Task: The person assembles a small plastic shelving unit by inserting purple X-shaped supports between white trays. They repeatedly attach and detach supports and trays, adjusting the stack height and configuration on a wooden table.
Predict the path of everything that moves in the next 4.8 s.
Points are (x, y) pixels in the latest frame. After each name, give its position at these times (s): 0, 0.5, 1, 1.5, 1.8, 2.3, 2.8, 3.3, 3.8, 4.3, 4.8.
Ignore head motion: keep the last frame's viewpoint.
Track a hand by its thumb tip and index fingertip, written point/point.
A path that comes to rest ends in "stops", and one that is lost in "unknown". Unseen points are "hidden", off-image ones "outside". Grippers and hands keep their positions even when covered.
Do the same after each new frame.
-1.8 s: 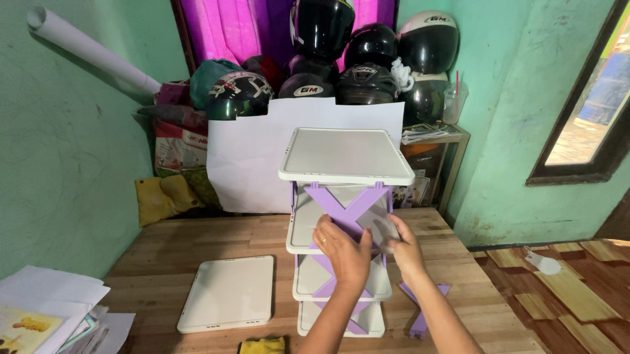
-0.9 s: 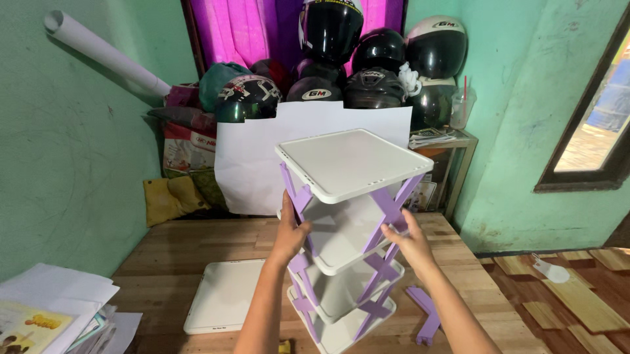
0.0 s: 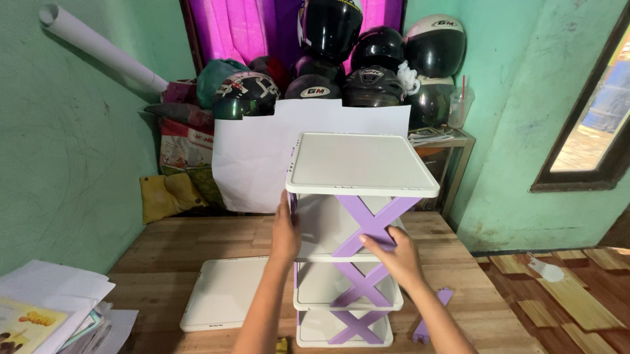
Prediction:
white square plastic tray: (358, 162) (358, 157) (359, 151) (357, 152) (356, 152) (355, 153) (361, 153) (347, 141) (300, 148) (215, 183) (197, 238)
left hand: (294, 212)/(283, 190) (327, 192)/(336, 191) (338, 178)/(348, 179) (335, 178)/(342, 180) (335, 178)/(343, 183) (335, 178)/(343, 187) (341, 178)/(349, 183) (329, 178)/(335, 175) (266, 194)/(271, 195) (173, 245)/(176, 229) (169, 281)/(173, 287)
right hand: (365, 238)/(371, 235) (425, 184)/(401, 180) (420, 180)/(406, 180) (418, 181)/(404, 181) (420, 181)/(403, 182) (425, 180)/(405, 183) (426, 178)/(408, 185) (441, 186)/(404, 187) (417, 197)/(422, 187) (290, 238)/(297, 213) (247, 275)/(258, 254)

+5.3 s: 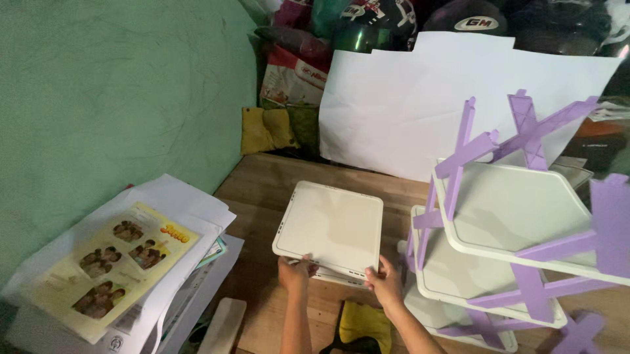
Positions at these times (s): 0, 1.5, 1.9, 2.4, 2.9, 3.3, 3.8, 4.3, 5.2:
white and purple shelving unit: (497, 264) (497, 264) (497, 264) (497, 264) (509, 261) (495, 242) (491, 240) (485, 239) (498, 242)
white square plastic tray: (331, 226) (326, 239) stops
purple X-shaped support: (610, 236) (610, 236) (610, 236) (610, 236) (604, 219) (579, 190) (571, 194) (565, 192) (601, 194)
left hand: (308, 253)/(296, 253) (312, 271)/(309, 278) (349, 240)/(351, 244) (460, 241)/(455, 244) (540, 246)/(523, 227) (534, 220)/(508, 208) (527, 217)/(504, 209) (525, 213)/(498, 212) (562, 217)/(539, 212)
right hand: (365, 267)/(375, 252) (368, 292)/(373, 274) (404, 294)/(403, 271) (521, 277)/(520, 257) (595, 253)/(606, 237) (566, 230)/(563, 228) (568, 227)/(570, 221) (565, 221)/(557, 231) (601, 223)/(588, 212)

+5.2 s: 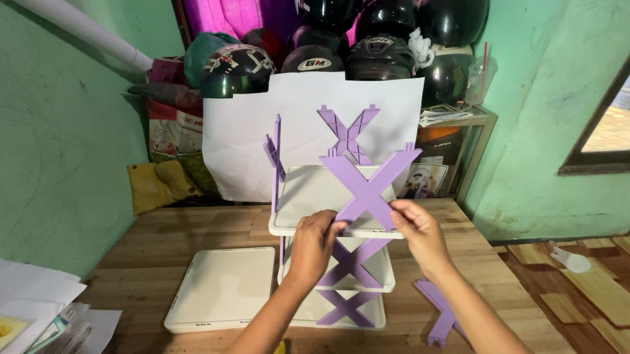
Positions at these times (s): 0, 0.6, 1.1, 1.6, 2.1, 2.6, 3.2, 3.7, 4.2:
white and purple shelving unit: (337, 249) (332, 254) (332, 254) (332, 254) (332, 254) (332, 254) (337, 253) (352, 244) (351, 249)
purple X-shaped support: (367, 194) (450, 234) (449, 294) (449, 306) (447, 306) stops
left hand: (347, 219)/(338, 218) (421, 277)/(422, 253) (432, 322)/(427, 299) (425, 326)/(426, 319) (437, 322)/(434, 306) (386, 255)/(389, 239) (301, 244)/(290, 224) (351, 265)/(337, 229) (351, 246)/(353, 228)
right hand: (394, 214)/(388, 207) (470, 259)/(466, 253) (461, 323)/(465, 309) (464, 334)/(464, 317) (452, 312)/(461, 286) (408, 232)/(410, 216) (365, 241)/(365, 225) (405, 219)/(397, 205) (403, 218)/(404, 197)

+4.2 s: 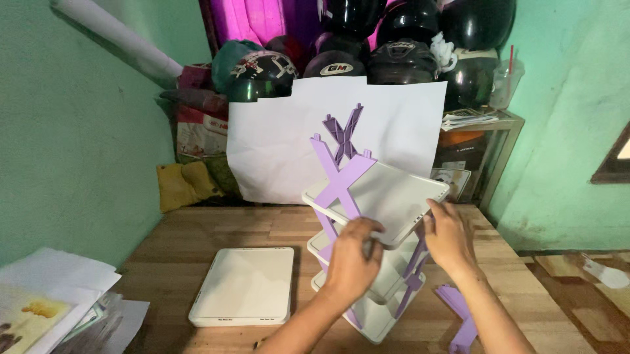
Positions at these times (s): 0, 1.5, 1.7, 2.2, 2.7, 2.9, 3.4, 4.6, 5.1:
left hand: (375, 245)/(377, 227) (354, 224)/(342, 217) (359, 223)/(339, 211) (359, 220)/(341, 216) (360, 219)/(341, 219) (360, 218)/(341, 219) (361, 219)/(342, 218) (339, 210)/(337, 211) (342, 219)/(337, 219)
right hand: (425, 220)/(427, 199) (413, 231)/(401, 210) (391, 222)/(398, 209) (382, 221)/(397, 210) (382, 219)/(397, 210) (382, 219)/(397, 209) (381, 219)/(398, 210) (364, 230)/(372, 216) (346, 222)/(350, 218)

